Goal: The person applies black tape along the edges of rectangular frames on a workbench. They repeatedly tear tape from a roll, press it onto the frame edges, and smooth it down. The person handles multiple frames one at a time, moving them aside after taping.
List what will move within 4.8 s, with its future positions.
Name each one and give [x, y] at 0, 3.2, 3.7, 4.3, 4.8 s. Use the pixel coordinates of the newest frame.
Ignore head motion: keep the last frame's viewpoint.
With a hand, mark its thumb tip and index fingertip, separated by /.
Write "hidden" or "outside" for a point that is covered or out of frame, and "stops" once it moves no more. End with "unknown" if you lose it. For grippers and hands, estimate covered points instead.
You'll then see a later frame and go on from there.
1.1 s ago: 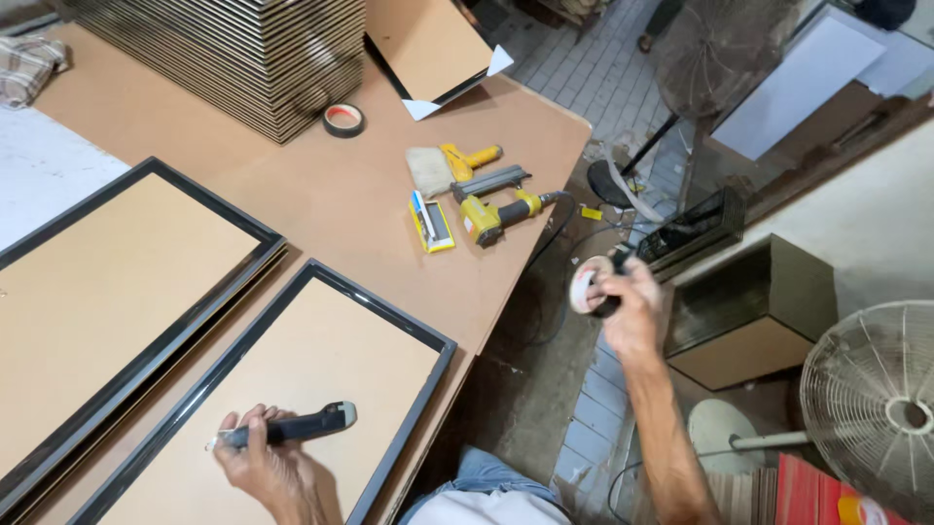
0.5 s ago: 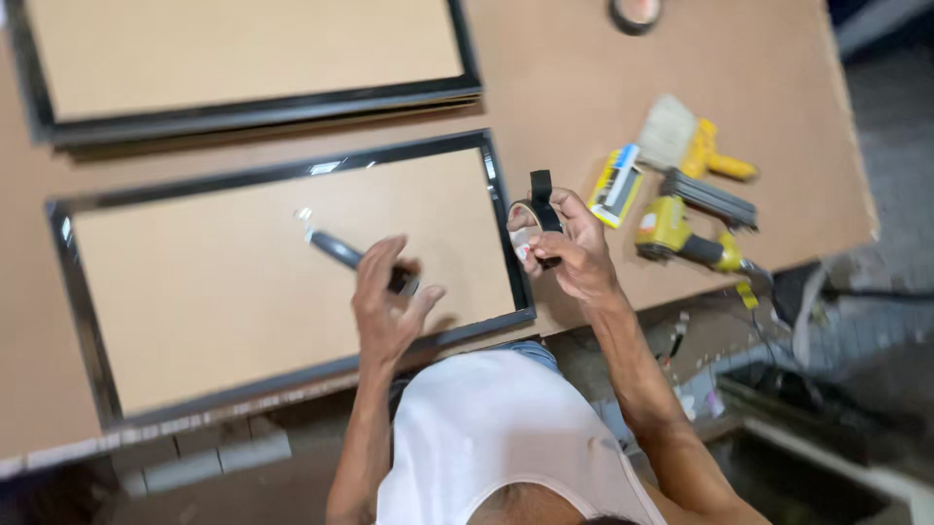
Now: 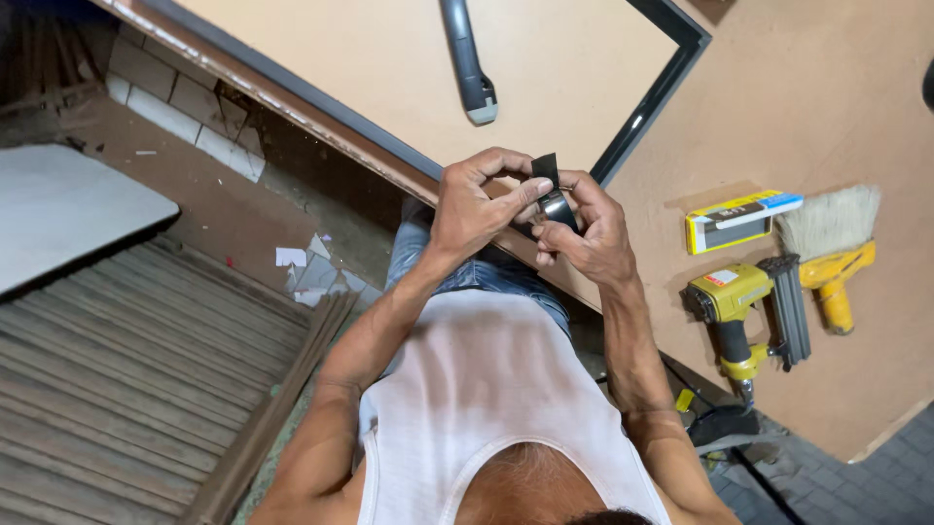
black tape roll: [552, 213] [609, 256] [603, 249] [580, 246] [576, 247]
black and grey utility knife: [464, 55] [464, 55] [464, 55] [573, 137] [587, 271]
black rectangular frame with tan backing: [423, 51] [519, 88] [536, 118] [560, 159] [560, 159]
left hand: [542, 185]/[532, 169] [482, 188]/[499, 173] unknown
right hand: [543, 224]/[542, 180] [596, 246]/[600, 237] [596, 237]/[593, 231] [568, 240]/[565, 249] [563, 239]/[561, 246]

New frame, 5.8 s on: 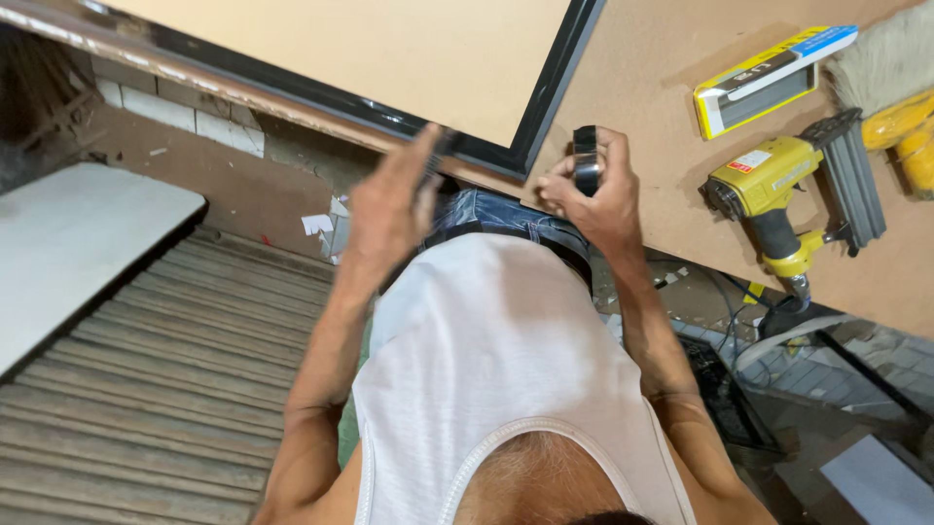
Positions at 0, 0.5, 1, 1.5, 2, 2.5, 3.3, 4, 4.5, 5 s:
black tape roll: [585, 163] [595, 127] outside outside outside outside [690, 139] [597, 152] [685, 198] [621, 183]
black and grey utility knife: [432, 163] outside outside outside outside outside outside outside stops
black rectangular frame with tan backing: [365, 58] outside outside outside outside outside outside stops
left hand: [421, 177]/[420, 129] outside outside outside outside outside outside outside outside outside
right hand: [545, 175]/[576, 141] [554, 115]/[604, 111] outside outside outside outside [672, 115]/[715, 114] [586, 112]/[617, 118] [701, 164]/[728, 175] [607, 167]/[635, 164]

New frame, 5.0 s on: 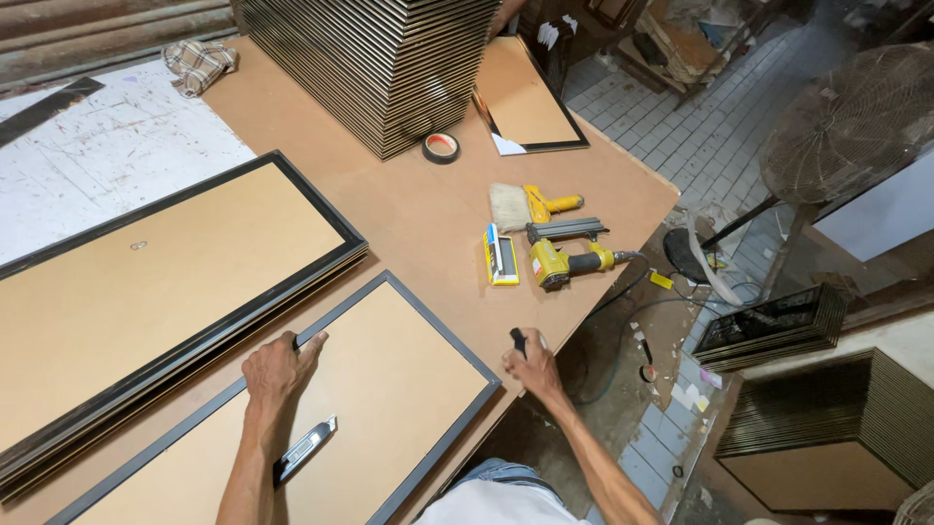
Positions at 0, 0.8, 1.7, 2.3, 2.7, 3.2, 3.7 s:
black tape roll: [524, 344] [513, 360] [629, 303] [513, 371] [509, 368] [464, 328] [464, 331]
black rectangular frame with tan backing: [314, 416] [308, 433] [316, 420] [316, 419] [312, 429] [291, 478] [287, 485]
left hand: [329, 332]/[300, 355] [332, 322]/[300, 351] [326, 329]/[297, 359] [324, 330]/[297, 361] [328, 331]/[300, 363] outside outside
right hand: [511, 349]/[516, 334] [498, 362]/[503, 346] [680, 294]/[667, 289] [495, 378]/[510, 365] [492, 382]/[508, 362] [450, 349]/[464, 326] [452, 355]/[460, 329]

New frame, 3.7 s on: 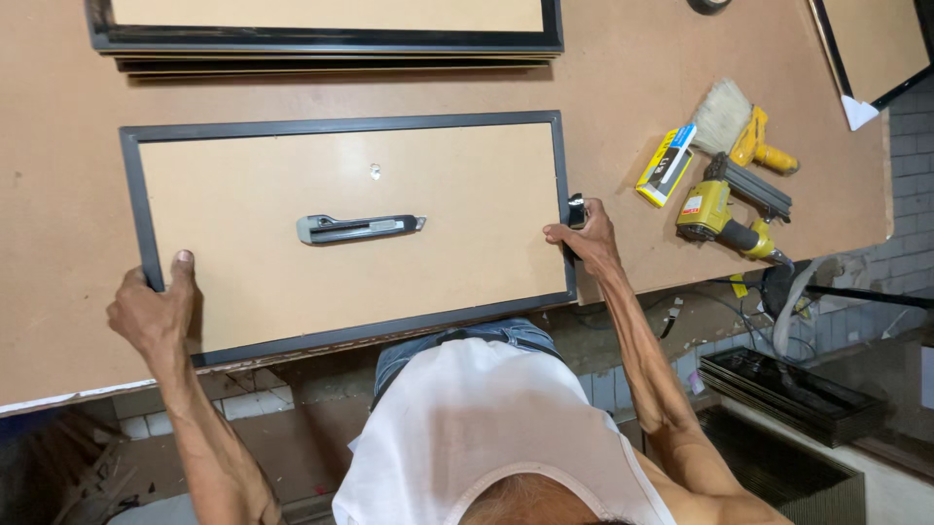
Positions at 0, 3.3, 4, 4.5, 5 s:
black tape roll: [576, 213] [584, 137] [570, 136] [575, 119] [584, 138]
left hand: [180, 259]/[158, 270] [291, 165]/[220, 169] [570, 172]/[534, 125] [320, 137]/[212, 132] [343, 238]/[324, 197]
right hand: [549, 226]/[573, 208] [559, 138]/[562, 133] [559, 132]/[554, 132] [553, 127]/[555, 118] [556, 127]/[551, 121]

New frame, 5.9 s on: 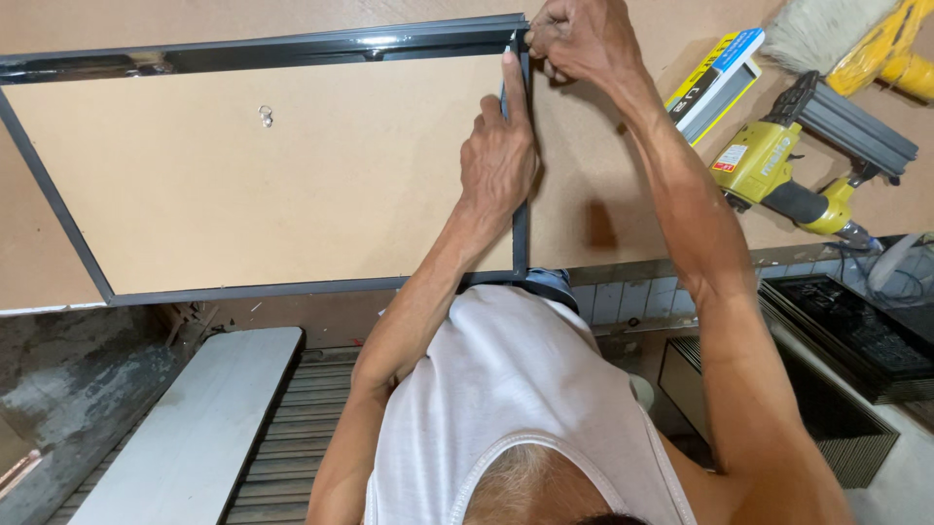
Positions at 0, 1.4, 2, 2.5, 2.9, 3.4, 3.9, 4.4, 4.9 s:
black tape roll: [555, 32] [514, 240] [518, 298] [501, 329] [501, 306] [508, 306] [516, 300] [514, 297] [514, 274]
black and grey utility knife: [511, 80] [360, 246] [360, 246] [360, 246] [360, 246] [360, 246] [360, 246] [479, 272] [474, 271]
left hand: [510, 138]/[498, 66] [518, 37]/[517, 30] unknown
right hand: [540, 28]/[539, 43] [496, 241]/[532, 209] [509, 285]/[537, 261] [491, 318]/[505, 311] [493, 294]/[505, 284] [506, 292]/[517, 274] [520, 272]/[512, 276] [522, 273]/[515, 272] [518, 259]/[510, 257]

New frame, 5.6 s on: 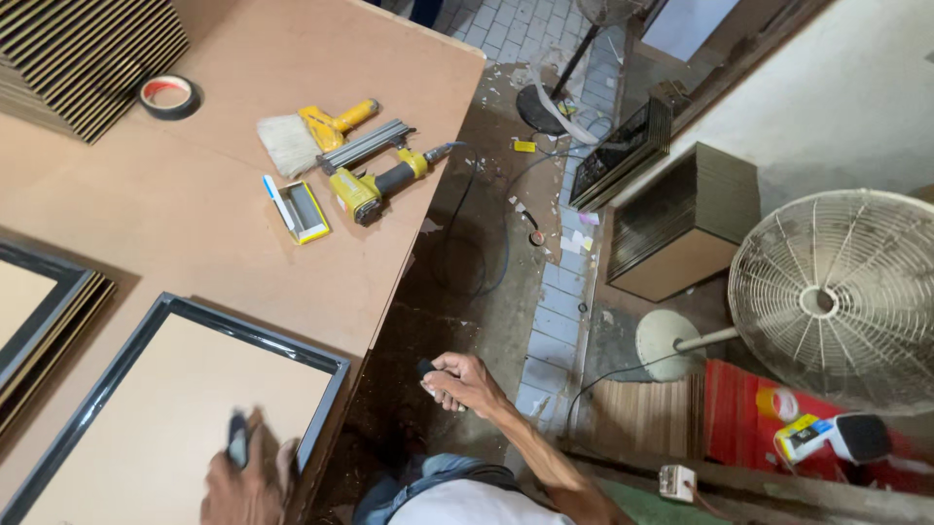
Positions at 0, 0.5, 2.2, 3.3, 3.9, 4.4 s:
black tape roll: [432, 375] [384, 450] outside outside outside outside
black and grey utility knife: [238, 440] outside stops
left hand: [290, 446]/[257, 416] outside outside outside outside outside
right hand: [429, 373]/[429, 379] [374, 468]/[374, 447] outside outside outside outside

